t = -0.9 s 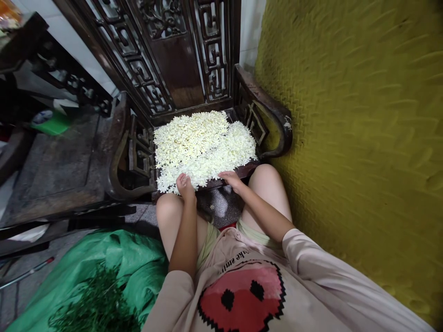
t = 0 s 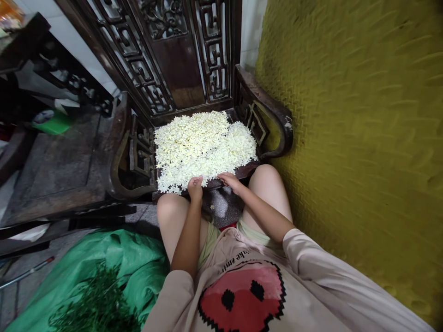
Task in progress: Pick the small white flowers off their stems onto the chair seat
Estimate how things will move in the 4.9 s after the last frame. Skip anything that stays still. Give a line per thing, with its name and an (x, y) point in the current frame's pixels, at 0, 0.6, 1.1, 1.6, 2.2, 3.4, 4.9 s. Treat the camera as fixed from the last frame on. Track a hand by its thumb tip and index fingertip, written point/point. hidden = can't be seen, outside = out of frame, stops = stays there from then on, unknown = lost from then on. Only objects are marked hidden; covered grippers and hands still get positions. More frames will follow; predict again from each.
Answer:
small white flower: hidden (225, 182) (223, 185) (221, 183) (216, 180) stops
left hand: (201, 176)/(200, 179) (184, 179)/(170, 178) (221, 184)/(221, 181) (219, 183)/(220, 183) (216, 180)/(215, 179) (213, 178)/(213, 178) (212, 179)/(214, 178)

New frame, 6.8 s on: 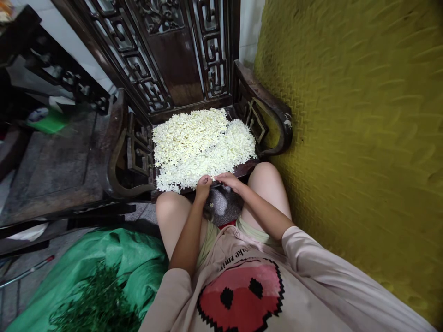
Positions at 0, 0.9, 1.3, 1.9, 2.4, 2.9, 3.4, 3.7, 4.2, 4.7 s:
left hand: (211, 179)/(211, 181) (212, 180)/(211, 181) (213, 178)/(213, 180) (213, 179)/(214, 177) (213, 181)/(215, 178) (210, 180)/(209, 180) (191, 178)/(190, 176) (207, 179)/(206, 179) (216, 180)/(214, 179) (214, 179)/(213, 177)

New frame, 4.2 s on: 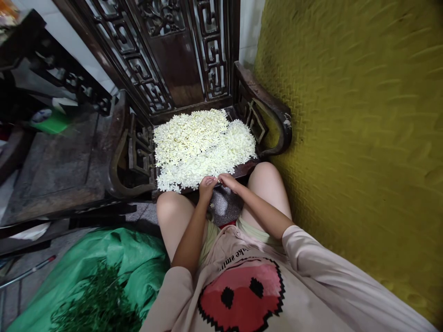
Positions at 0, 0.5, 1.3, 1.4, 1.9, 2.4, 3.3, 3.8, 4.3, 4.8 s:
left hand: (217, 180)/(214, 179) (214, 179)/(213, 177) (212, 178)/(207, 175) (213, 178)/(208, 175) (214, 178)/(210, 175) (182, 173)/(178, 171) (199, 172)/(199, 172) (176, 175)/(175, 175) (222, 182)/(221, 179) (217, 179)/(216, 177)
right hand: (219, 178)/(221, 181) (215, 178)/(216, 178) (219, 175)/(221, 178) (216, 175)/(220, 179) (214, 177)/(215, 180) (217, 172)/(219, 174) (215, 176)/(215, 179) (215, 174)/(217, 179) (217, 170)/(218, 181) (219, 168)/(217, 181)

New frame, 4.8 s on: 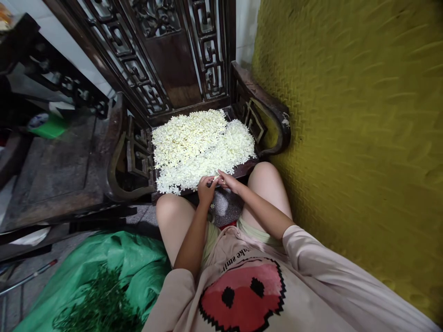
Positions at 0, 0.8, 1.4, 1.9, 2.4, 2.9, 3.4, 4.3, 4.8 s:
left hand: (217, 180)/(216, 178) (212, 177)/(211, 176) (212, 177)/(211, 176) (211, 177)/(211, 176) (209, 178)/(211, 179) (210, 179)/(211, 181) (205, 176)/(207, 180) (212, 179)/(211, 178) (213, 180)/(212, 176)
right hand: (218, 169)/(217, 182) (213, 176)/(212, 177) (214, 176)/(212, 176) (213, 176)/(212, 178) (212, 178)/(212, 178) (215, 181)/(214, 182) stops

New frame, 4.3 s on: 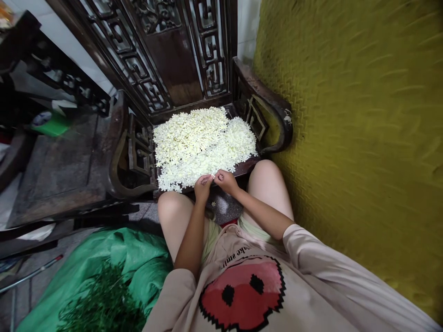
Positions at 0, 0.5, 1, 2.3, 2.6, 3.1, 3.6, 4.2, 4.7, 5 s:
left hand: (213, 177)/(212, 176) (213, 178)/(213, 175) (215, 180)/(213, 174) (212, 177)/(211, 174) (211, 178)/(211, 174) (209, 178)/(212, 178) (210, 180)/(211, 181) (213, 180)/(215, 182) (209, 178)/(209, 182) (204, 179)/(204, 181)
right hand: (216, 178)/(217, 180) (216, 179)/(216, 180) (217, 177)/(217, 179) (214, 177)/(214, 178) (214, 178)/(214, 178) (213, 179)/(214, 177) (215, 179)/(215, 179) (226, 171)/(226, 174) (222, 177)/(222, 181) (223, 173)/(224, 177)

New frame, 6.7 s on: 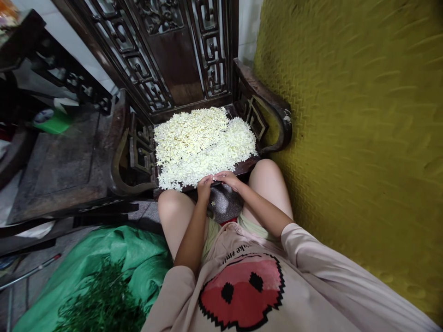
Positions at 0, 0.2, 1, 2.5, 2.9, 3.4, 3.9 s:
left hand: (212, 175)/(213, 176) (211, 175)/(212, 175) (212, 176)/(211, 175) (213, 178)/(214, 179) (209, 177)/(210, 178) (184, 174)/(186, 174) (216, 179)/(215, 177)
right hand: (215, 178)/(215, 178) (214, 177)/(214, 178) (214, 177)/(213, 178) (214, 177)/(214, 179) (217, 174)/(216, 177) (220, 171)/(220, 174) (217, 177)/(217, 180)

